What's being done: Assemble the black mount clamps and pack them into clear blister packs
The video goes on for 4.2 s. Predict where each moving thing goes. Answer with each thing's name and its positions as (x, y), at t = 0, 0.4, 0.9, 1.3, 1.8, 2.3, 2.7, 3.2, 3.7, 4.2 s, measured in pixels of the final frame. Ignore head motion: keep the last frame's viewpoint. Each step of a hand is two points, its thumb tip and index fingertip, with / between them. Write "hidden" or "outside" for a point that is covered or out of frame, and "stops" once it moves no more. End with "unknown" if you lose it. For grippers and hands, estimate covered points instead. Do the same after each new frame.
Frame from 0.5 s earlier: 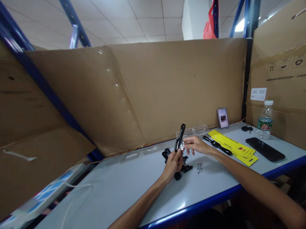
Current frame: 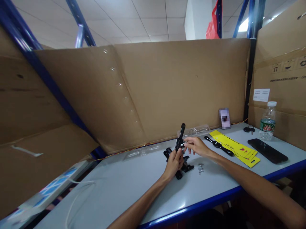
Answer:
left hand: (182, 147)/(180, 157) (182, 148)/(180, 156) (184, 150)/(182, 155) (185, 151)/(184, 157) (185, 149)/(183, 157) (185, 149)/(184, 158) (185, 150)/(185, 158) (183, 149)/(185, 155) (182, 146)/(180, 155) (186, 149)/(185, 151)
right hand: (185, 145)/(182, 145) (183, 149)/(183, 144) (184, 148)/(185, 148) (184, 147)/(185, 147) (184, 146)/(185, 147) (183, 138)/(184, 144) (185, 137)/(184, 143) (185, 137)/(185, 143) (184, 142)/(187, 148) (184, 140)/(183, 146)

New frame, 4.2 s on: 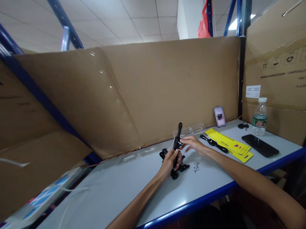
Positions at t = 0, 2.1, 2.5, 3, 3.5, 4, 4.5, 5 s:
black two-handled clamp with silver screws: (178, 141) (174, 142) (175, 141) (177, 143) (176, 143) (178, 143) (209, 132) (203, 144)
left hand: (180, 148)/(180, 151) (177, 147)/(176, 154) (177, 147)/(178, 155) (178, 149)/(177, 159) (179, 149)/(177, 160) (181, 148)/(180, 154) (164, 143)/(167, 148) (161, 148)/(163, 146)
right hand: (178, 140)/(178, 145) (181, 138)/(182, 145) (178, 139)/(177, 145) (180, 142)/(179, 145) (178, 141)/(178, 145) (178, 142)/(176, 143) (202, 126)/(205, 130) (199, 142)/(198, 142)

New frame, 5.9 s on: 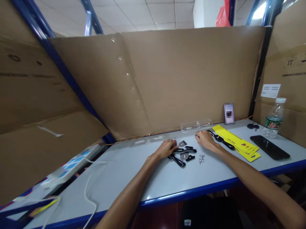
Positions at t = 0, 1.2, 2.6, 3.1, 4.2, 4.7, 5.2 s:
black two-handled clamp body: (180, 150) (173, 135) (168, 141) (176, 136) (179, 137) stops
flat silver metal plate: (184, 156) (184, 156) (184, 153) (187, 135) (183, 136) stops
left hand: (178, 146)/(176, 147) (175, 136)/(175, 138) (171, 139)/(171, 137) (180, 137)/(178, 139) (180, 135)/(179, 143) (186, 140)/(184, 146) (185, 139)/(183, 146)
right hand: (197, 137)/(196, 138) (228, 215)/outside (187, 158)/(185, 152) (183, 135)/(189, 136) (182, 135)/(185, 136) (182, 135)/(187, 135) (180, 136)/(185, 139)

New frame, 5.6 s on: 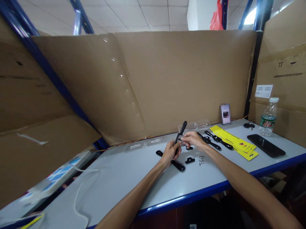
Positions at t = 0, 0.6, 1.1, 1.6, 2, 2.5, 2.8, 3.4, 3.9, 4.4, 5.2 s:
small black cap plate: (189, 148) (189, 148) (189, 147) (185, 135) (180, 140) (177, 138) (178, 138) stops
small silver thumb screw: hidden hidden hidden hidden hidden hidden (188, 135) (183, 137) (182, 138) (182, 137) hidden
right hand: (179, 136)/(182, 140) (197, 152)/(199, 149) (191, 151)/(192, 148) (186, 136)/(186, 137) (179, 141)/(180, 142) (185, 131)/(181, 132) (187, 135)/(188, 138) (182, 138)/(185, 140) (181, 138)/(184, 140) (183, 135)/(185, 138) (198, 147)/(197, 147)

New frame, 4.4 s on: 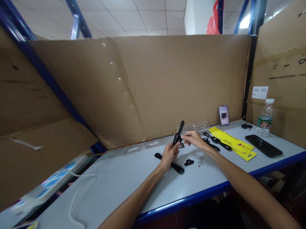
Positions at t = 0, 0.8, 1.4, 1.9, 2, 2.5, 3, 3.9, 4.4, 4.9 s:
black two-handled clamp body: (177, 139) (177, 139) (178, 139) (179, 140) (178, 140) (181, 144) (181, 149) stops
small black cap plate: (178, 139) (178, 139) (179, 139) (180, 140) (179, 140) (181, 144) (183, 148) stops
small silver thumb screw: hidden hidden (182, 137) (182, 140) (182, 140) (183, 142) (184, 144) (183, 144) hidden hidden
left hand: (182, 142)/(179, 146) (182, 142)/(180, 146) (183, 142)/(180, 147) (184, 143)/(180, 148) (184, 143)/(180, 148) (186, 147)/(182, 150) (183, 146)/(184, 150) (181, 146)/(183, 150) (182, 145)/(183, 150) (180, 143)/(184, 150)
right hand: (181, 137)/(184, 140) (197, 149)/(196, 149) (181, 138)/(184, 138) (181, 142)/(182, 142) (181, 142)/(181, 143) (184, 144)/(181, 144) (183, 143)/(184, 143) (183, 144)/(184, 145) (183, 141)/(184, 145) (182, 143)/(180, 144)

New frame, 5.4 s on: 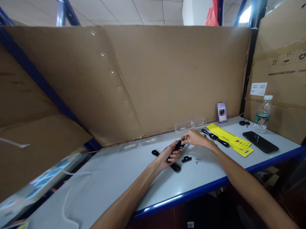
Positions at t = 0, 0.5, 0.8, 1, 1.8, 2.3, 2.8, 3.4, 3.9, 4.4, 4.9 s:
black two-handled clamp body: (178, 145) (178, 146) (179, 146) (178, 146) (179, 146) (180, 142) (179, 137) (179, 136) (179, 135) (176, 134) (177, 133)
small black cap plate: (179, 144) (179, 146) (180, 145) (179, 145) (180, 146) (181, 142) (179, 137) (180, 136) (180, 136) (177, 134) (178, 133)
small silver thumb screw: hidden hidden hidden hidden hidden (182, 143) (180, 140) (181, 140) (181, 139) (178, 138) (178, 137)
small silver thumb screw: hidden hidden hidden hidden hidden (184, 140) (182, 137) (182, 136) (182, 135) (180, 135) (180, 133)
left hand: (177, 141)/(181, 147) (177, 140)/(180, 147) (178, 140)/(180, 147) (178, 140)/(181, 148) (178, 141)/(182, 148) (177, 140)/(182, 146) (180, 138)/(183, 144) (184, 141)/(183, 145) (182, 139)/(182, 145) (180, 138)/(177, 146) (179, 138)/(176, 146)
right hand: (182, 143)/(180, 142) (177, 141)/(184, 146) (179, 140)/(185, 144) (177, 140)/(184, 145) (177, 140)/(184, 145) (183, 132)/(185, 137) (183, 137)/(185, 140) (183, 136)/(185, 138) (181, 136)/(184, 137) (178, 139)/(181, 141) (179, 138)/(181, 141)

